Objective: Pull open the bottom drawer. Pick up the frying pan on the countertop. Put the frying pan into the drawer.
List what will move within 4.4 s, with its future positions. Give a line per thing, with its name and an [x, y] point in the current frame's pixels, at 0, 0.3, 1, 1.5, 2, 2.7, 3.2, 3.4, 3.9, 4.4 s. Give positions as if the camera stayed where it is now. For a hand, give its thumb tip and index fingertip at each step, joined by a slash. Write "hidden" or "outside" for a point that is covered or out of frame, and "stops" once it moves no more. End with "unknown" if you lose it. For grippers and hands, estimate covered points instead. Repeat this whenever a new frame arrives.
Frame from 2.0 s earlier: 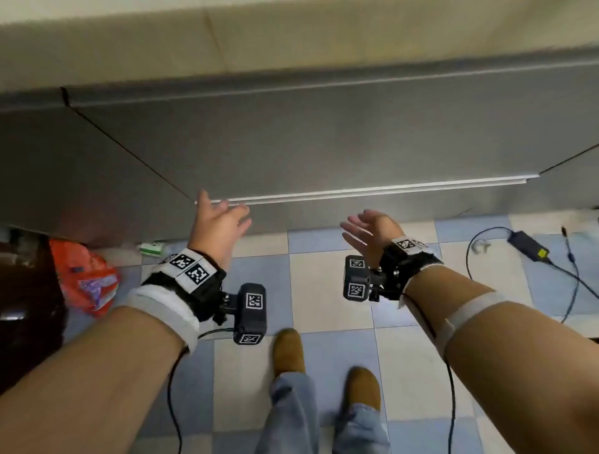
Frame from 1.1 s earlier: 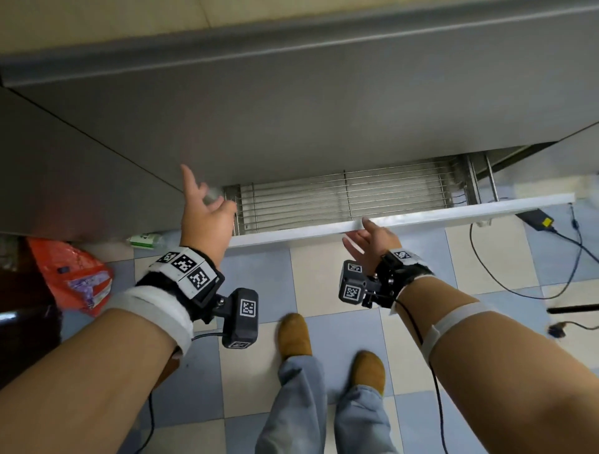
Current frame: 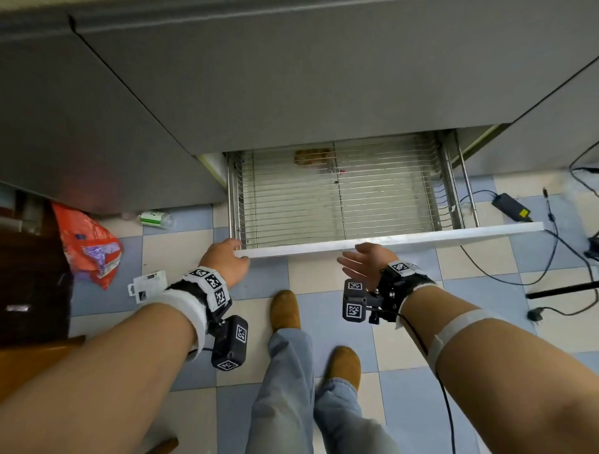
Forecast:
gray drawer with wire basket: [356, 215] [345, 202] stops
left hand: [244, 259]/[240, 244] [217, 166]/[235, 159] outside unknown
right hand: [354, 247]/[346, 250] [418, 156]/[401, 160] outside outside unknown

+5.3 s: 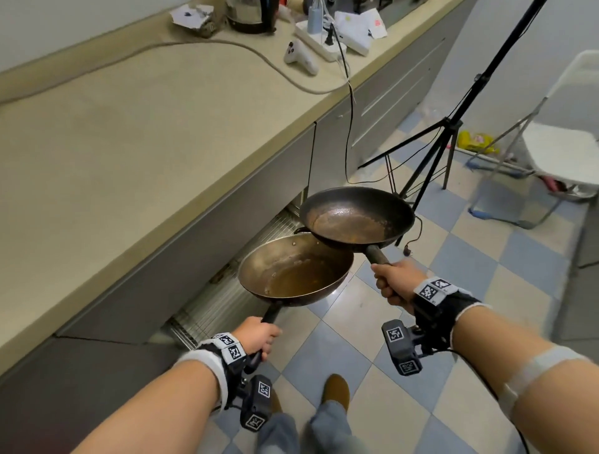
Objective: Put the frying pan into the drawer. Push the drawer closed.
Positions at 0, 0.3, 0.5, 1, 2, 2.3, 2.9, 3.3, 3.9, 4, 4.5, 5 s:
gray drawer with wire basket: [229, 300] [229, 300] [229, 300] [229, 300] [229, 300] [229, 300] [229, 300] [229, 300] [268, 272] [275, 271] [265, 261] [235, 252]
black frying pan with wooden handle: [357, 218] [343, 225] [334, 228] [306, 239] [266, 250] [263, 254] stops
large steel wok with black handle: [296, 269] [275, 267] [262, 267] [247, 269] [258, 267] [259, 262] [259, 263] [256, 262] [261, 259] stops
left hand: [279, 335]/[272, 333] [270, 324]/[264, 324] [261, 321]/[252, 320] [245, 321]/[241, 321] [235, 315]/[230, 313] [233, 314]/[227, 309] [220, 315]/[220, 307] [220, 316]/[221, 306] [253, 337]/[255, 345] [256, 337]/[257, 342] [253, 328]/[251, 328] [227, 303]/[226, 300]
right hand: [373, 268]/[375, 278] [358, 271]/[361, 280] [347, 266]/[350, 274] [319, 271]/[321, 277] [259, 278]/[264, 287] [251, 292]/[254, 298] [245, 308]/[244, 308] [250, 298]/[251, 302] [308, 286]/[311, 283] [309, 284]/[309, 281] [305, 282]/[304, 266] [278, 261]/[278, 244]

